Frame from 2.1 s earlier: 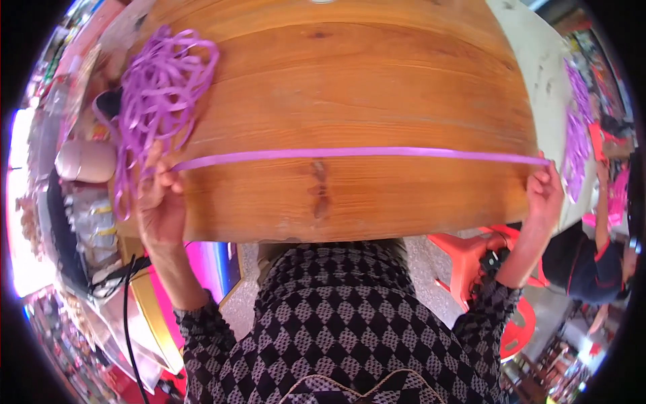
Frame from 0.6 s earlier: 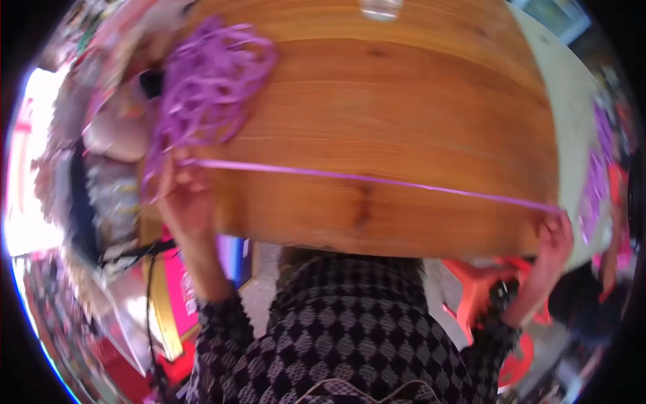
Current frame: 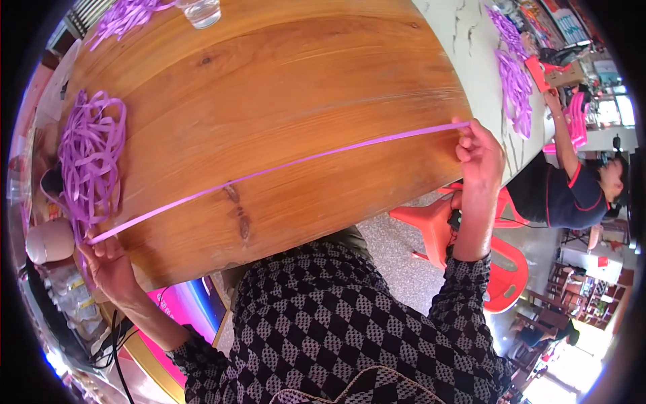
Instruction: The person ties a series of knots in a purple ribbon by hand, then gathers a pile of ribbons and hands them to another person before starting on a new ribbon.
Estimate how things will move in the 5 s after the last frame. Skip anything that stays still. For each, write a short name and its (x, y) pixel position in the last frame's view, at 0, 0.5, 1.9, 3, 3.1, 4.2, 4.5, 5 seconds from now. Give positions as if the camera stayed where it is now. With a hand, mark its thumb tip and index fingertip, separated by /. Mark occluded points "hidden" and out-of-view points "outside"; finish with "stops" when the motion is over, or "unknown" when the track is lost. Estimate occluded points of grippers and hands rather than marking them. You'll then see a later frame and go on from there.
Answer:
single purple ribbon: (283, 167) (271, 199) (321, 164) (289, 188) (289, 188) (286, 190) (286, 190) (277, 203)
left hand: (80, 244)/(88, 237) (75, 267)/(85, 267) (82, 255)/(91, 259) (292, 229)/(280, 220) (293, 228)/(280, 220) (280, 229)/(267, 226) (281, 232)/(265, 233) (285, 230)/(270, 231)
right hand: (476, 121)/(471, 120) (486, 125)/(476, 117) (485, 119)/(480, 117) (295, 242)/(298, 217) (295, 241)/(298, 216) (303, 215)/(308, 204) (307, 220)/(312, 210) (302, 199)/(306, 188)

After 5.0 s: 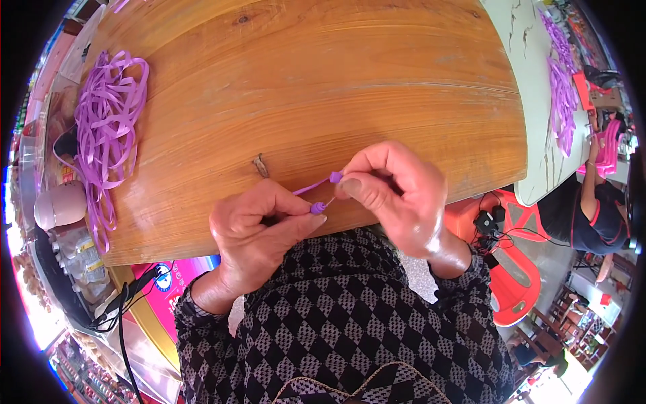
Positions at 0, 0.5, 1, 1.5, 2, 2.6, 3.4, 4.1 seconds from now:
single purple ribbon: (315, 185) (323, 182) (337, 168) (313, 195) (316, 177) (329, 170) (322, 173) (321, 174)
left hand: (319, 216)/(302, 215) (325, 217)/(313, 214) (298, 209)/(288, 199) (302, 213)/(296, 169) (308, 217)/(302, 203) (306, 215)/(304, 198) (313, 220)/(312, 201) (320, 218)/(318, 205)
right hand: (344, 184)/(350, 173) (327, 202)/(340, 192) (335, 213)/(345, 206) (323, 193)/(327, 188) (318, 204)/(328, 196) (333, 213)/(342, 203) (331, 210)/(332, 193) (334, 216)/(341, 200)

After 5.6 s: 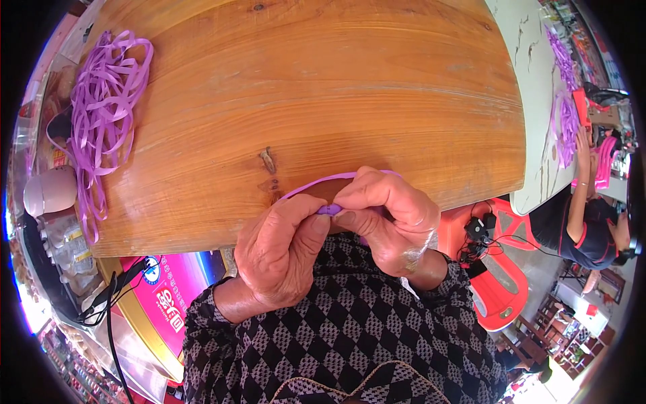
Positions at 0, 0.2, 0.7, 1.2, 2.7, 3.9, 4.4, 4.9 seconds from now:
single purple ribbon: (328, 179) (327, 179) (331, 178) (333, 176) (339, 175) (340, 175) (352, 173) (351, 168)
left hand: (325, 216)/(318, 203) (324, 212)/(319, 200) (323, 215)/(317, 201) (328, 224)/(319, 211) (327, 200)/(320, 192) (315, 232)/(327, 207) (316, 209)/(322, 190) (318, 210)/(323, 195)
right hand: (337, 216)/(345, 204) (336, 218)/(344, 207) (340, 217)/(349, 203) (337, 220)/(348, 212) (336, 206)/(345, 194) (333, 230)/(344, 214) (334, 220)/(348, 203) (338, 215)/(350, 201)

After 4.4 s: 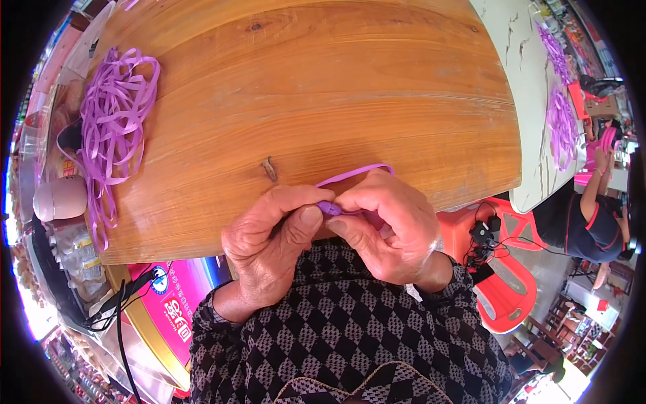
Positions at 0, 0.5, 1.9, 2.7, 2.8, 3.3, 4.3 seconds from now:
single purple ribbon: (345, 176) (346, 172) (340, 176) (335, 184) (335, 184) (336, 187) (338, 196)
left hand: (313, 210)/(319, 193) (316, 212)/(320, 198) (325, 228)/(323, 211) (318, 229)/(316, 213) (318, 231)/(318, 212) (309, 239)/(322, 214) (308, 261)/(325, 229)
right hand: (331, 221)/(342, 203) (335, 217)/(345, 203) (330, 229)/(340, 213) (331, 233)/(336, 217) (335, 233)/(336, 220) (334, 232)/(337, 226) (330, 253)/(340, 240)

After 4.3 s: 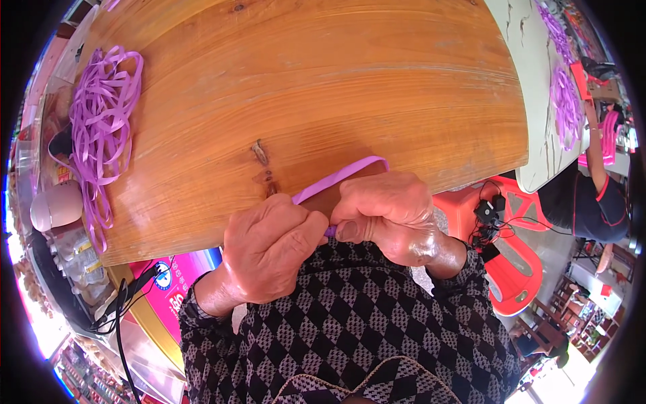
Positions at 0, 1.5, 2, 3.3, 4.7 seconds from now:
single purple ribbon: (335, 178) (339, 184) (337, 188) (322, 191) hidden
bunch of purple ribbon loops: (103, 117) (103, 117) (103, 117) (103, 117) (111, 103)
left hand: (307, 250)/(322, 215) (317, 220)/(318, 203) (312, 242)/(315, 210) (314, 221)/(313, 207) (129, 97)/(113, 93)
right hand: (328, 241)/(340, 226) (333, 225)/(335, 216) (329, 228)/(335, 222) (332, 207)/(329, 207) (413, 159)/(409, 144)

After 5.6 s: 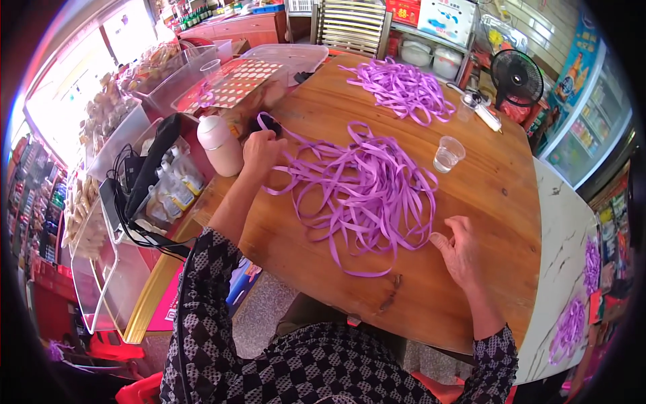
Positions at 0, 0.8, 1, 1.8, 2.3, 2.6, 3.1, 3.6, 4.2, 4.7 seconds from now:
bunch of purple ribbon loops: (365, 194) (385, 197) (388, 209) (464, 249) (595, 283) (565, 309) (546, 317) (548, 314) (544, 305) (544, 305)
pile of loose purple ribbons: (401, 88) (401, 88) (401, 88) (401, 88) (401, 88) (401, 88) (401, 88) (401, 92) (392, 106) (370, 102)
left hand: (282, 147)/(275, 138) (407, 201)/(393, 181) (416, 212)/(403, 197) (345, 212)/(347, 195) (343, 213)/(347, 200) (364, 199)/(363, 186) (396, 120)/(397, 95) (390, 128)/(391, 121) (391, 109)/(382, 91) (345, 58)/(349, 61)
right hand: (432, 236)/(448, 221) (390, 210)/(421, 184) (394, 220)/(415, 192) (485, 241)/(484, 233) (615, 260)/(615, 259) (577, 284)/(582, 285) (562, 289)/(568, 289) (563, 296)/(567, 294) (556, 270)/(556, 269) (545, 264)/(543, 262)

